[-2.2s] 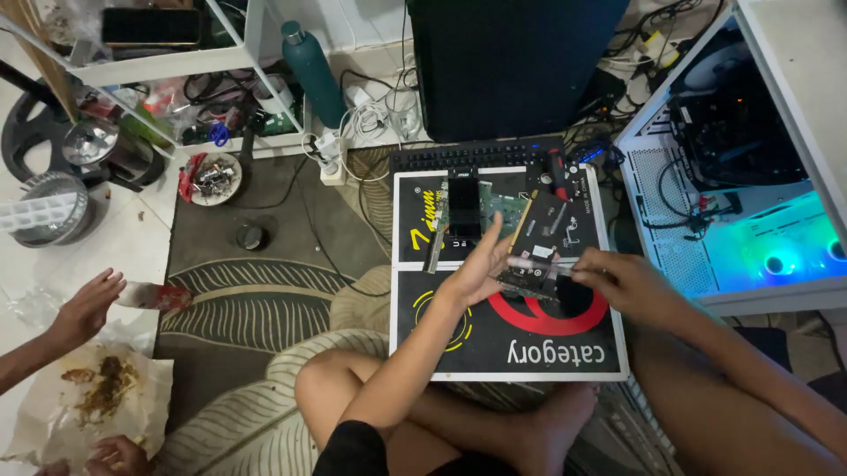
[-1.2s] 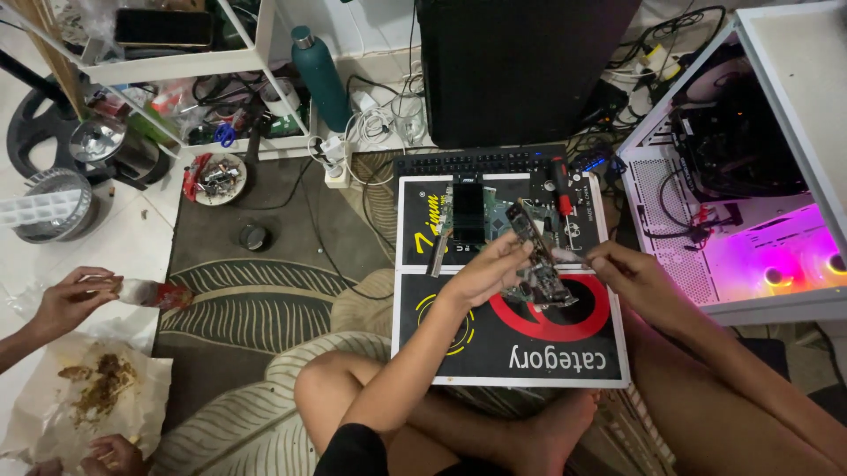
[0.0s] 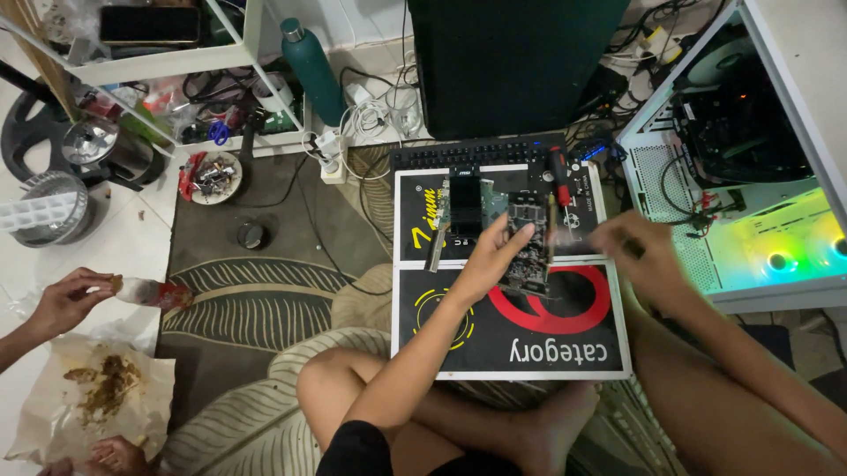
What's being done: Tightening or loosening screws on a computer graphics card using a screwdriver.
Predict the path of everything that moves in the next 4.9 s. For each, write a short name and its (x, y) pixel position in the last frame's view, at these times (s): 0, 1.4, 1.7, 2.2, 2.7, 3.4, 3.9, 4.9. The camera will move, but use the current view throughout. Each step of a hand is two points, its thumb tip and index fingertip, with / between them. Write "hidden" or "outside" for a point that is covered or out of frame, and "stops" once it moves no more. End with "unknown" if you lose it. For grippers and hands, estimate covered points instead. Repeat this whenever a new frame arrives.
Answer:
left hand: (531, 229)/(538, 209) (538, 240)/(544, 224) (540, 241)/(545, 225) (537, 237)/(542, 222) (538, 239)/(544, 221) (538, 241)/(541, 229) (535, 237)/(542, 222) (543, 238)/(544, 217)
right hand: (597, 240)/(596, 237) (584, 255)/(591, 254) (584, 255)/(591, 252) (588, 253)/(590, 254) (587, 254)/(590, 256) (583, 253)/(589, 251) (600, 237)/(597, 239) (579, 247)/(585, 246)

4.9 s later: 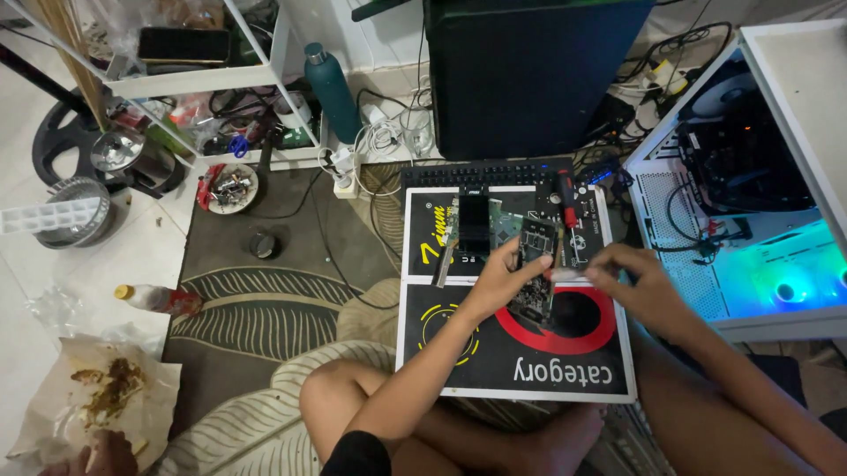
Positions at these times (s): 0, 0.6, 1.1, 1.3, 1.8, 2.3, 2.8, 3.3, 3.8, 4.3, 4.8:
translucent pink toothbrush: (603, 275) (597, 281) (582, 303) (599, 282) (616, 255) (618, 253) (615, 257) (602, 278) (603, 273) (617, 267) (624, 244)
left hand: (550, 259)/(552, 240) (541, 253)/(547, 242) (536, 243)/(538, 240) (530, 242)/(531, 238) (537, 242)/(539, 240) (545, 252)/(548, 245) (549, 258)/(553, 246) (553, 262)/(555, 251) (553, 261)/(557, 245) (550, 263)/(555, 252) (554, 269)/(560, 260)
right hand: (586, 270)/(592, 269) (591, 282)/(585, 282) (567, 311)/(578, 304) (588, 285)/(593, 283) (611, 259)/(615, 263) (605, 256)/(611, 259) (606, 262)/(604, 262) (590, 276)/(596, 278) (586, 277)/(600, 273) (607, 270)/(607, 272) (618, 247)/(618, 257)

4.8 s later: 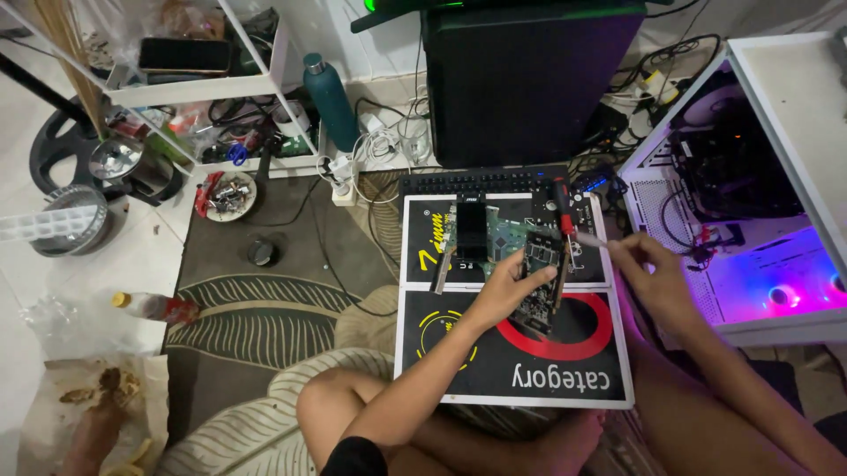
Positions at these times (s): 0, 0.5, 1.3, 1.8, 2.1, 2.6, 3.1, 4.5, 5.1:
black graphics card circuit board: (541, 283) (531, 275) (533, 276) (530, 276) (530, 276) (535, 277) (535, 277) (536, 272) (528, 270)
translucent pink toothbrush: (619, 249) (618, 258) (602, 276) (591, 292) (595, 283) (586, 296) (592, 290) (598, 268) (582, 278)
left hand: (551, 273)/(556, 264) (538, 258)/(546, 247) (541, 263)/(552, 255) (541, 257)/(549, 245) (540, 259)/(548, 246) (546, 263)/(550, 245) (537, 256)/(546, 244) (539, 253)/(548, 248) (524, 237)/(514, 224)
right hand: (613, 251)/(613, 261) (606, 259)/(608, 261) (597, 278)/(592, 286) (576, 299)/(578, 297) (580, 291)/(584, 290) (572, 302)/(580, 293) (577, 294)/(586, 286) (589, 269)/(594, 260) (580, 284)/(585, 271)

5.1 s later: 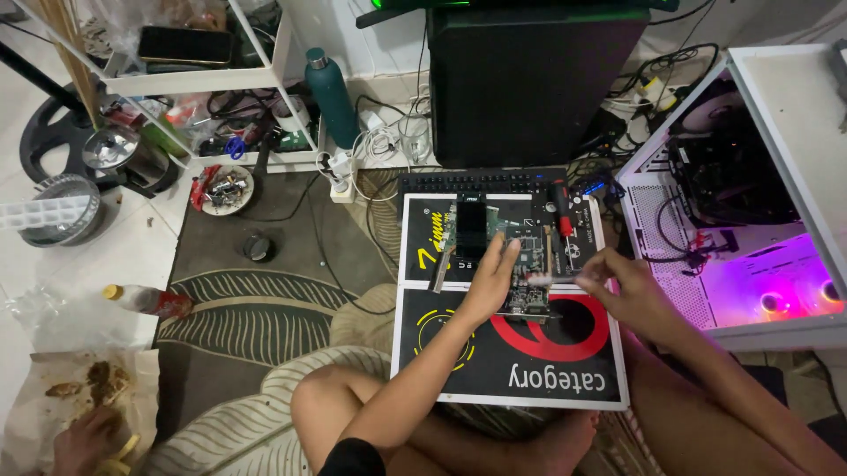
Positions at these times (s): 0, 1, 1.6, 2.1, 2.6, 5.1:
black graphics card circuit board: (528, 271) (541, 275) (522, 258) (523, 260) (530, 256) (522, 252)
translucent pink toothbrush: (581, 280) (603, 278) (588, 238) (590, 241) (598, 241) (592, 232)
left hand: (526, 238)/(516, 225) (554, 293)/(543, 249) (548, 260)/(520, 227) (541, 264)/(517, 231) (548, 266)/(528, 230) (547, 254)/(520, 218)
right hand: (579, 286)/(584, 274) (600, 289)/(605, 264) (736, 408)/(734, 399) unknown

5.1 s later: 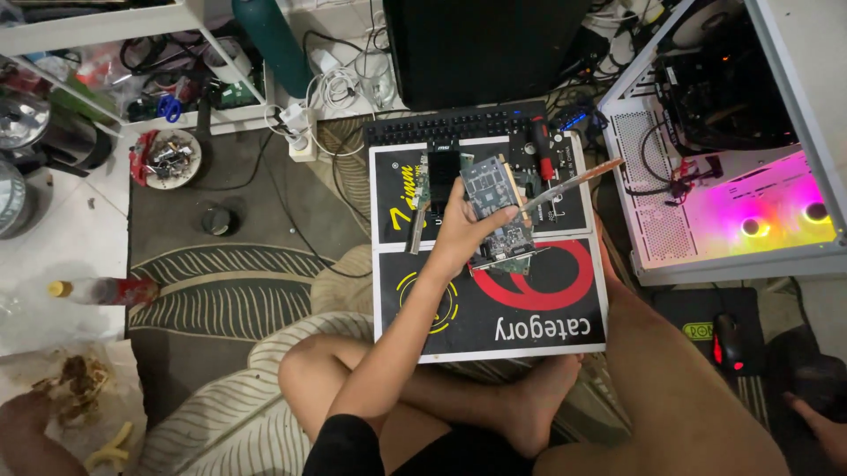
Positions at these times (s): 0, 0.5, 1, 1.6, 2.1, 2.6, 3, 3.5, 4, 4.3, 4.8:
black graphics card circuit board: (496, 212) (495, 214) (496, 210) (495, 224) (494, 224) (487, 227) (489, 230) (491, 235) (489, 231) (486, 228) (492, 234)
translucent pink toothbrush: (572, 184) (568, 186) (572, 182) (563, 220) (541, 217) (541, 241) (550, 200) (548, 209) (547, 212) (539, 246) (539, 241)
left hand: (523, 212)/(493, 172) (520, 214)/(491, 179) (509, 217)/(492, 176) (505, 234)/(499, 189) (472, 193)/(470, 175) (456, 181)/(502, 168) (451, 182)/(513, 191) (454, 188)/(515, 187) (452, 187)/(501, 179) (448, 186)/(482, 173) (451, 189)/(485, 177)

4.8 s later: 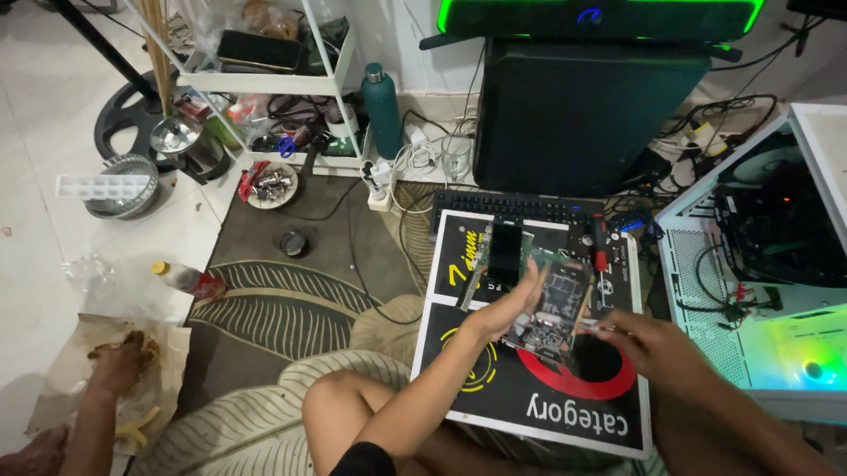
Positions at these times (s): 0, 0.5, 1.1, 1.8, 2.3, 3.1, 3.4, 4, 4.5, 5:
translucent pink toothbrush: (598, 328) (598, 313) (608, 306) (618, 299) (615, 303) (605, 330) (606, 330) (612, 319) (606, 318) (604, 328)
left hand: (528, 260)/(555, 258) (532, 267)/(573, 269) (520, 257)/(559, 263) (528, 262)/(575, 268) (529, 262)/(585, 274) (524, 259)/(572, 268) (515, 257)/(577, 272) (517, 257)/(580, 275) (526, 264)/(575, 271) (527, 262)/(567, 269)
right hand: (607, 340)/(602, 336) (619, 329)/(609, 326) (634, 324)/(623, 317) (642, 318)/(634, 310) (638, 323)/(625, 315) (616, 341)/(609, 332) (629, 340)/(621, 332) (633, 333)/(623, 326) (623, 338)/(616, 327) (620, 339)/(611, 335)

